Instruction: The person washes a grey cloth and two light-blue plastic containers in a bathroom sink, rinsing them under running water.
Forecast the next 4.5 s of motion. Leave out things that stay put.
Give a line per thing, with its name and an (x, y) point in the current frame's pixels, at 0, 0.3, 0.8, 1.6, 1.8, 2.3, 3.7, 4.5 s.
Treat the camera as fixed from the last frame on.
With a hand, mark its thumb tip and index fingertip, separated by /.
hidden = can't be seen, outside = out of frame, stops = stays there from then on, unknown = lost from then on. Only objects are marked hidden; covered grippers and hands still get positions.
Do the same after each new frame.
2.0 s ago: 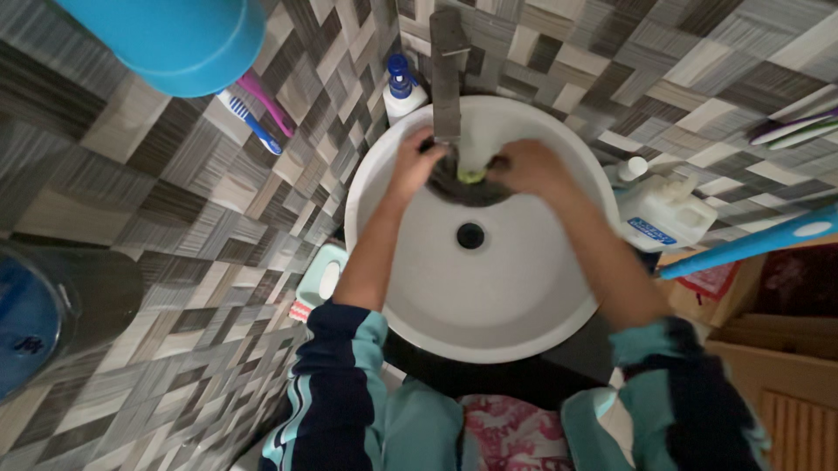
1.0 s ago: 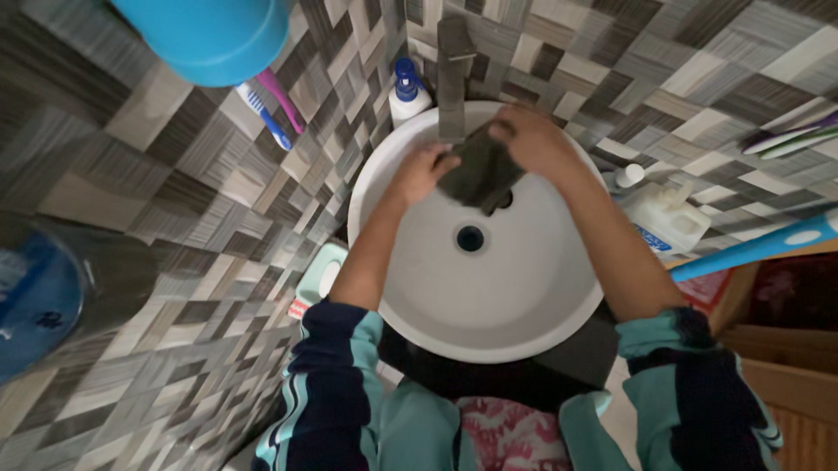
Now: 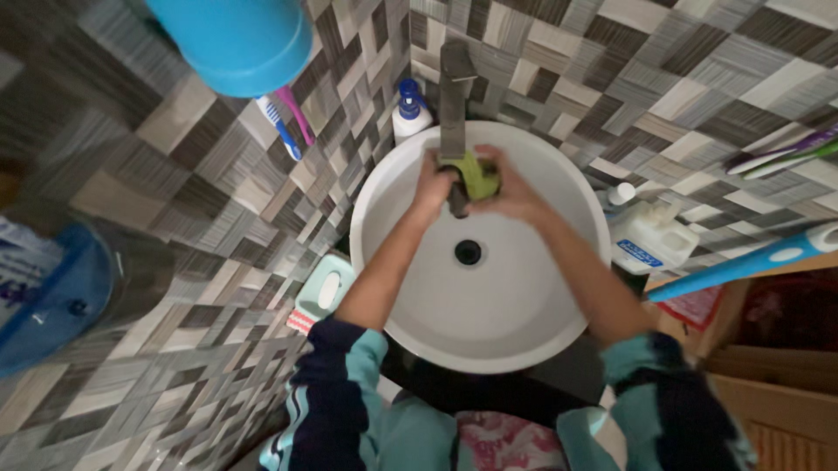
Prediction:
grey and yellow-green cloth: (471, 179) (455, 178) (455, 195) (451, 198) (454, 208) (464, 208) hidden hidden
left hand: (456, 171)/(449, 147) (431, 175)/(426, 142) (444, 201)/(442, 195) (441, 190)/(446, 185) (448, 217)/(444, 213) (469, 233)/(464, 207) (430, 217)/(441, 203) (490, 275)/(501, 267)
right hand: (468, 209)/(476, 148) (453, 194)/(447, 186) (452, 207)/(458, 192) (457, 215)/(463, 213) (467, 205)/(466, 206) (478, 210)/(472, 196) (684, 349)/(672, 335) (629, 226)/(614, 237)

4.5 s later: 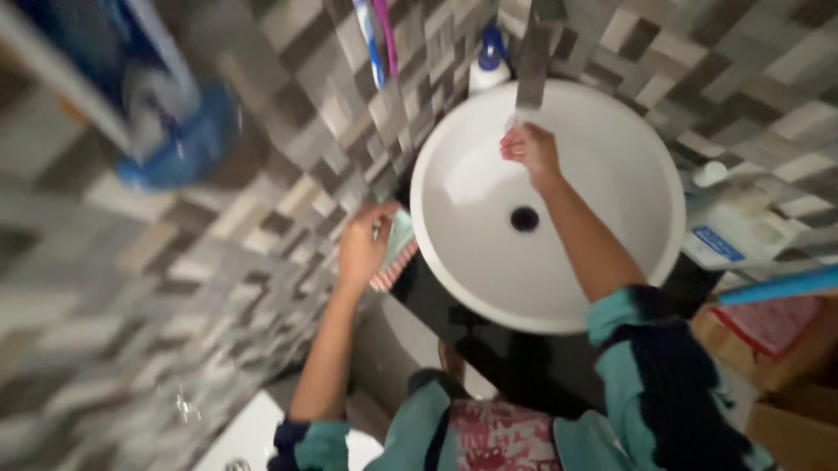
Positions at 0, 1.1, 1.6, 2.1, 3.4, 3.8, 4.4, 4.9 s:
light-blue soap dish base: (398, 239) (398, 239) (398, 239) (281, 286) (299, 215) (350, 168) (342, 161) (345, 162)
light-blue soap dish drain tray: (399, 234) (399, 234) (399, 234) (264, 282) (271, 212) (359, 154) (399, 198) (406, 202)
white soap bar: (253, 283) (253, 283) (253, 283) (270, 282) (289, 208) (375, 151) (409, 199) (414, 204)
left hand: (387, 218)/(394, 206) (370, 147)/(377, 158) (339, 167)/(342, 168) (282, 300)/(239, 300) (318, 233)/(253, 196) (363, 200)/(315, 146) (330, 193)/(315, 145) (336, 193)/(316, 147)
right hand: (519, 121)/(511, 138) (400, 111)/(391, 120) (380, 115)/(379, 125) (343, 136)/(347, 145) (331, 220)/(267, 187) (412, 171)/(371, 132) (438, 220)/(401, 175) (441, 228)/(410, 180)

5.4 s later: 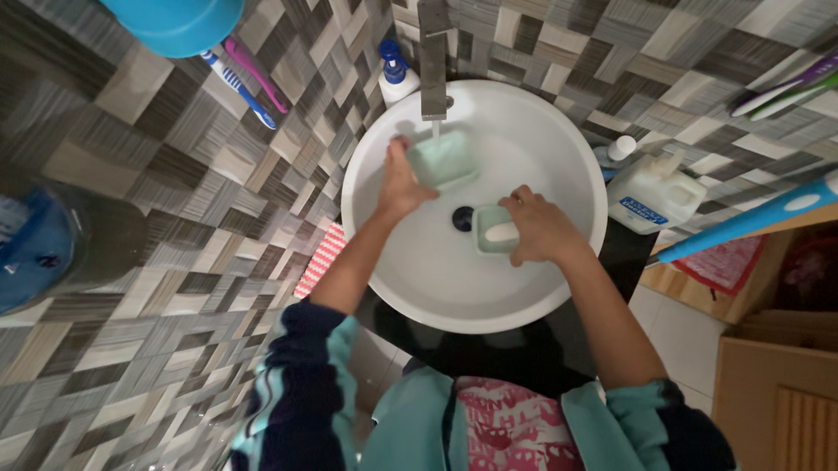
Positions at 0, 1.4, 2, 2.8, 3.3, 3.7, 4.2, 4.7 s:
light-blue soap dish base: (443, 160) (466, 152) (427, 139) (305, 257) (338, 258) (330, 268) stops
light-blue soap dish drain tray: (496, 229) (499, 236) (502, 208) (488, 209) (453, 211) (451, 153) (468, 145) (462, 141)
white soap bar: (501, 232) (503, 238) (507, 209) (494, 212) (459, 212) (446, 163) (472, 154) (497, 145)
left hand: (437, 195)/(406, 142) (463, 185)/(426, 142) (420, 172)/(437, 159) (329, 288)/(269, 287) (346, 270)/(308, 257) (434, 165)/(439, 161) (443, 138)/(431, 137) (447, 173)/(437, 139)
right hand: (519, 267)/(502, 206) (519, 272)/(503, 211) (519, 243)/(511, 180) (501, 252)/(493, 183) (462, 245)/(458, 184) (448, 194)/(446, 154) (490, 142)/(487, 136) (474, 148)/(488, 155)

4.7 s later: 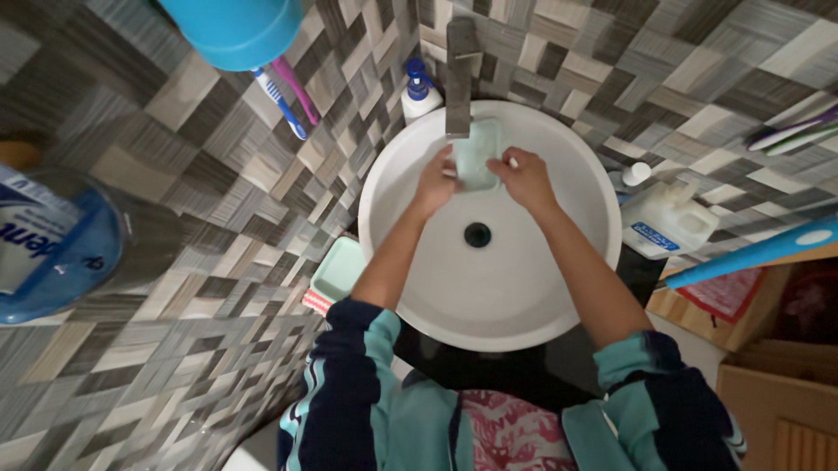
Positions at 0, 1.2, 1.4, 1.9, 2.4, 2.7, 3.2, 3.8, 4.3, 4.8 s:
light-blue soap dish drain tray: (477, 156) (475, 176) (482, 177) (479, 185) (468, 174) (474, 188) (476, 181) (477, 162) stops
white soap bar: (512, 162) (518, 176) (524, 169) (519, 163) (502, 183) (512, 178) (521, 167) (508, 171) stops
left hand: (459, 186)/(452, 152) (448, 172)/(441, 171) (456, 178)/(448, 176) (456, 181)/(462, 166) (451, 176)/(443, 183) (449, 177)/(446, 170) (453, 177)/(450, 169) (460, 184)/(461, 176) (461, 167)/(452, 182) (455, 173)/(458, 171)
right hand: (490, 164)/(503, 171) (495, 184)/(507, 178) (504, 175)/(507, 159) (504, 171)/(500, 155) (486, 197)/(492, 189) (495, 184)/(502, 176) (503, 174)/(510, 164) (492, 174)/(500, 155) (490, 179)/(494, 158) (491, 174)/(493, 154)

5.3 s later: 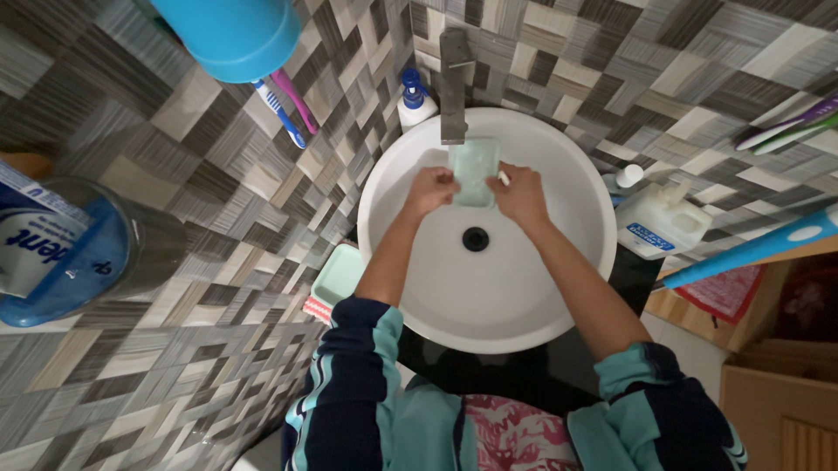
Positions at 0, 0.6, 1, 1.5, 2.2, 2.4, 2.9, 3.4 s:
light-blue soap dish drain tray: (474, 171) (467, 179) (478, 175) (473, 174) (471, 173) (475, 168) (469, 191) (472, 173)
left hand: (459, 185)/(456, 185) (459, 179)/(446, 183) (461, 184)/(459, 180) (457, 169)/(459, 173) (455, 163)/(456, 168) (462, 186)/(457, 172) (448, 173)/(446, 165) (458, 177)/(449, 177)

